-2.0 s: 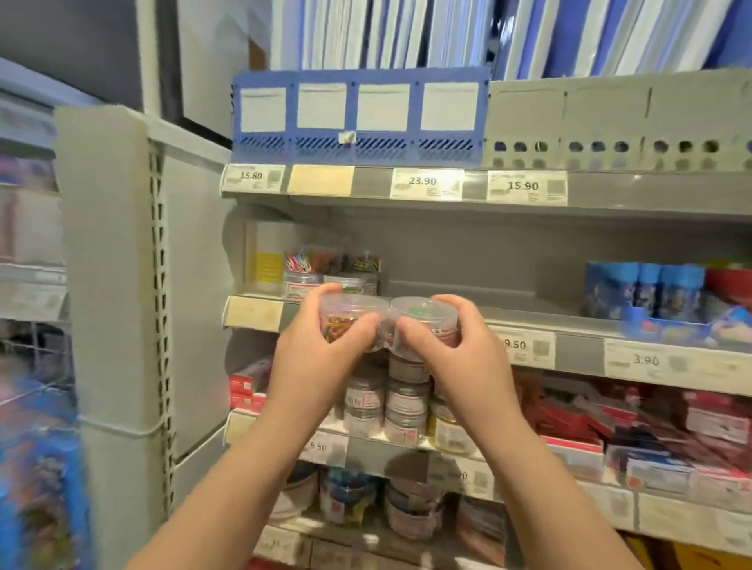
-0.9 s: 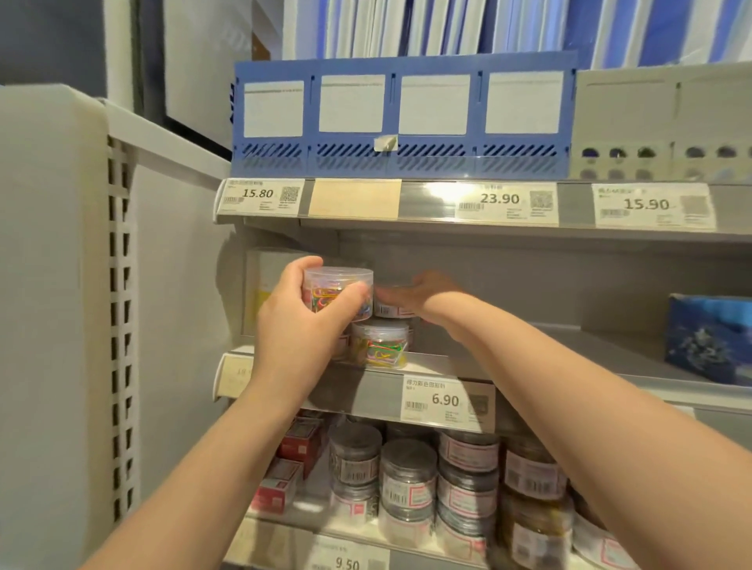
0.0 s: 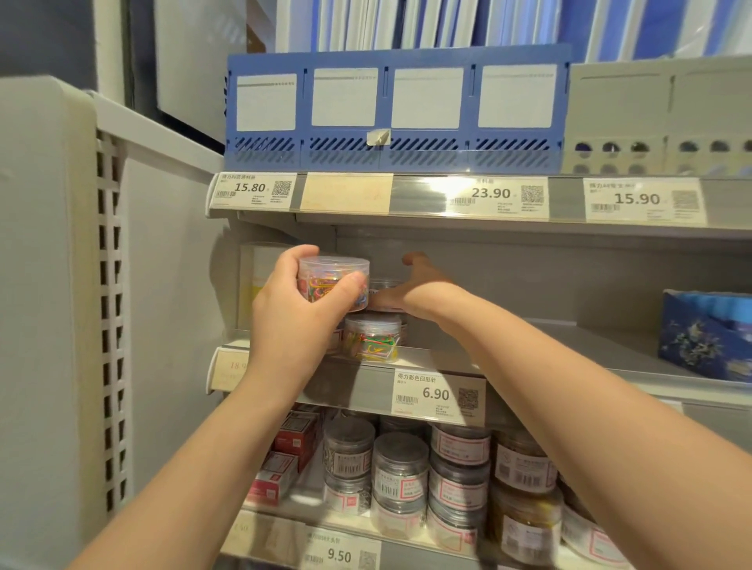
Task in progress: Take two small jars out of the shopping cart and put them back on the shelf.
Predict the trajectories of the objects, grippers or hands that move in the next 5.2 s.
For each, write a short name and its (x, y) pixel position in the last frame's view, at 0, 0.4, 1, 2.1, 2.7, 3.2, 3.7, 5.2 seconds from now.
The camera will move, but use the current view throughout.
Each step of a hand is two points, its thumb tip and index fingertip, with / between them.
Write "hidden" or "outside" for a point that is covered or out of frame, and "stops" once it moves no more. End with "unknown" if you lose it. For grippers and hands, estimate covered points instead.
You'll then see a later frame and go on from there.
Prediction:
clear jar of colored paper clips: (334, 282) (369, 280) (390, 291) (375, 302) stops
clear jar of clips with white label: (383, 294) (404, 300) hidden hidden hidden hidden hidden hidden
left hand: (363, 270)/(324, 241) (397, 275)/(353, 238) (376, 282)/(342, 244) (316, 289)/(319, 266) (316, 295)/(319, 270) (333, 304)/(337, 279) (614, 417)/(634, 428) unknown
right hand: (370, 294)/(401, 257) (409, 249)/(407, 252) (368, 272)/(395, 248) (348, 316)/(386, 263) (347, 315)/(388, 266) (351, 308)/(407, 262) (635, 434)/(643, 412) unknown

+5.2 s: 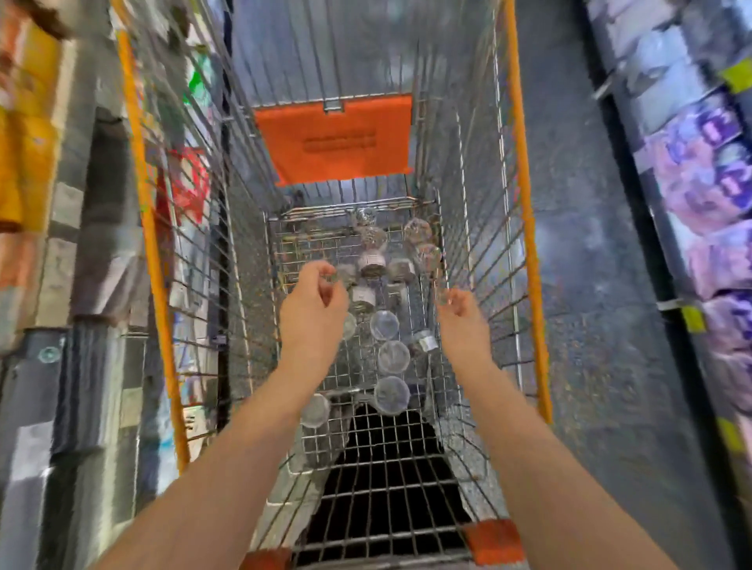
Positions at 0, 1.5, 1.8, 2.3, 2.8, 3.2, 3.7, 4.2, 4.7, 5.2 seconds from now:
clear jar of colored paper clips: hidden (391, 401) (391, 401) (385, 394) (359, 322) (247, 525) hidden hidden hidden hidden
clear jar of dark metal clips: (391, 395) (427, 384) (419, 390) (417, 386) (425, 397) (425, 397) hidden hidden hidden hidden
left hand: (337, 278)/(334, 269) (360, 408)/(350, 371) (391, 418)/(382, 374) (392, 402)/(379, 375) (381, 339)/(334, 300) (335, 531)/(90, 483) unknown
right hand: (446, 303)/(443, 295) (420, 399)/(441, 371) (416, 407)/(435, 377) (418, 406)/(428, 366) (359, 365)/(355, 308) outside/(237, 547) unknown

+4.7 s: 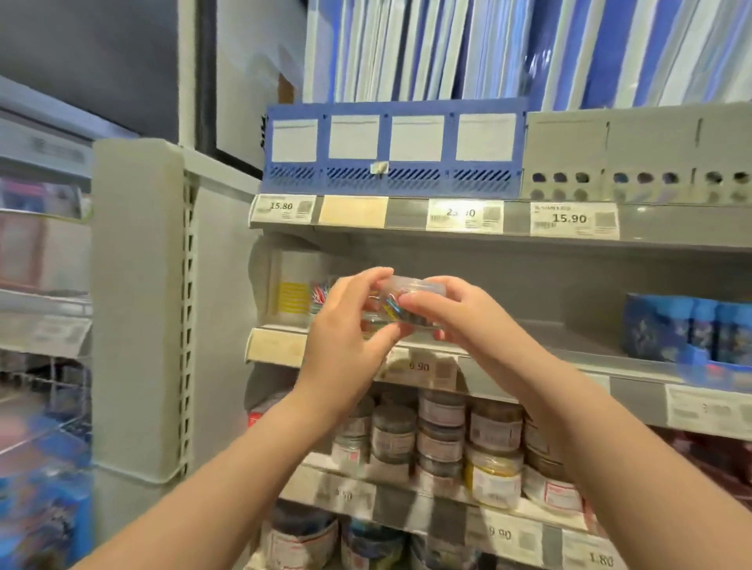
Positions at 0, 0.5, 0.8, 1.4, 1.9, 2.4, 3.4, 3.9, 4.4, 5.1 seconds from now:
clear jar of colored paper clips: (410, 302) (373, 251) (371, 251) (331, 259) stops
left hand: (407, 323)/(399, 269) (335, 286)/(321, 247) (327, 276)/(326, 258) (345, 295)/(310, 256) (339, 297)/(304, 247) (340, 297)/(305, 260) (348, 297)/(311, 252) (370, 306)/(331, 260) (370, 310)/(331, 261) (372, 315)/(335, 262)
right hand: (388, 298)/(404, 289) (353, 258)/(370, 258) (353, 252)/(366, 242) (313, 263)/(325, 238) (310, 273)/(320, 228) (309, 272)/(322, 227) (359, 275)/(373, 249) (363, 296)/(372, 252) (361, 303)/(372, 257) (364, 307)/(377, 267)

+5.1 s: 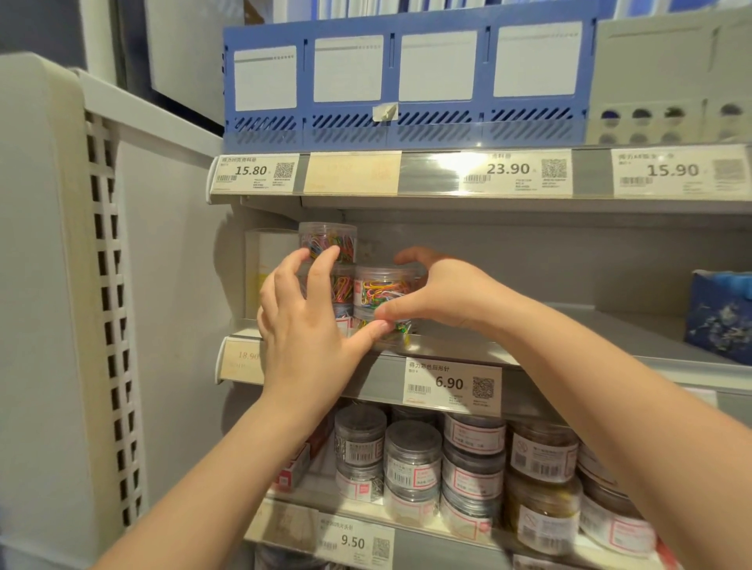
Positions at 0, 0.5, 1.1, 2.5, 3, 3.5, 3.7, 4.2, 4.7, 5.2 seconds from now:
left hand: (385, 318)/(331, 246) (392, 291)/(343, 244) (412, 289)/(394, 244) (407, 280)/(390, 241) (410, 265)/(396, 227) (408, 262)/(396, 220) (408, 262)/(398, 223) (406, 265)/(395, 224) (403, 264)/(393, 223) (414, 272)/(401, 233)
right hand: (372, 306)/(386, 252) (386, 311)/(398, 252) (403, 299)/(407, 285) (405, 302)/(402, 255) (415, 246)/(415, 266) (407, 264)/(412, 272) (404, 262)/(411, 273) (403, 261)/(409, 272) (404, 262)/(413, 274) (422, 260)/(427, 272)

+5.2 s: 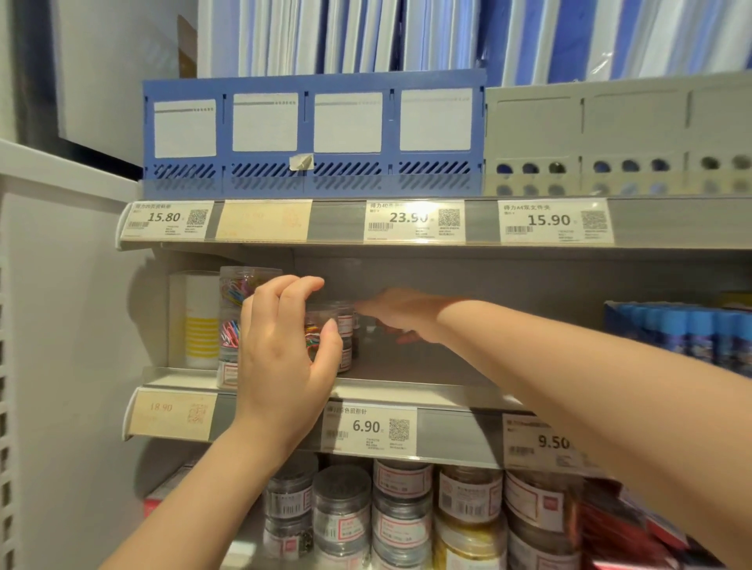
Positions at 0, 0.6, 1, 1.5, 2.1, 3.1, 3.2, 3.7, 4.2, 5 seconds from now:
left hand: (327, 316)/(315, 277) (492, 389)/(456, 327) unknown
right hand: (355, 298)/(363, 309) (486, 366)/(492, 330) unknown

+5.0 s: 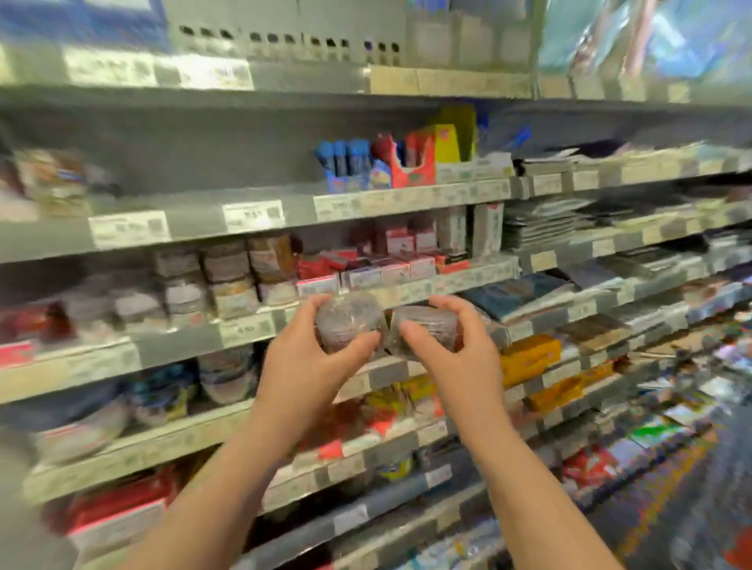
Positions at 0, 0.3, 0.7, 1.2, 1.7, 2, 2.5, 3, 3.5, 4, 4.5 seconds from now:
clear jar of silver pins: (350, 323) (276, 238) (276, 166) (293, 172) (306, 184) stops
clear jar of silver metal clips: (424, 330) (324, 225) (321, 155) (332, 146) (340, 153) (333, 148) (295, 140) (270, 153) (276, 181) (277, 186) hidden
left hand: (376, 332)/(345, 296) (294, 240)/(271, 210) (293, 162)/(272, 146) (304, 165)/(284, 153) (316, 177)/(306, 169) (315, 174)/(302, 154) (307, 162)/(297, 123) (286, 166)/(277, 129) (278, 193)/(277, 167) (272, 183)/(274, 158) (300, 165)/(300, 148)
right hand: (400, 321)/(423, 301) (308, 227)/(326, 208) (306, 153)/(319, 143) (323, 146)/(334, 134) (330, 151)/(341, 138) (323, 146)/(335, 137) (279, 139)/(300, 124) (290, 127)/(296, 115) (322, 141)/(319, 140) (330, 153)/(322, 144) (330, 165)/(324, 147)

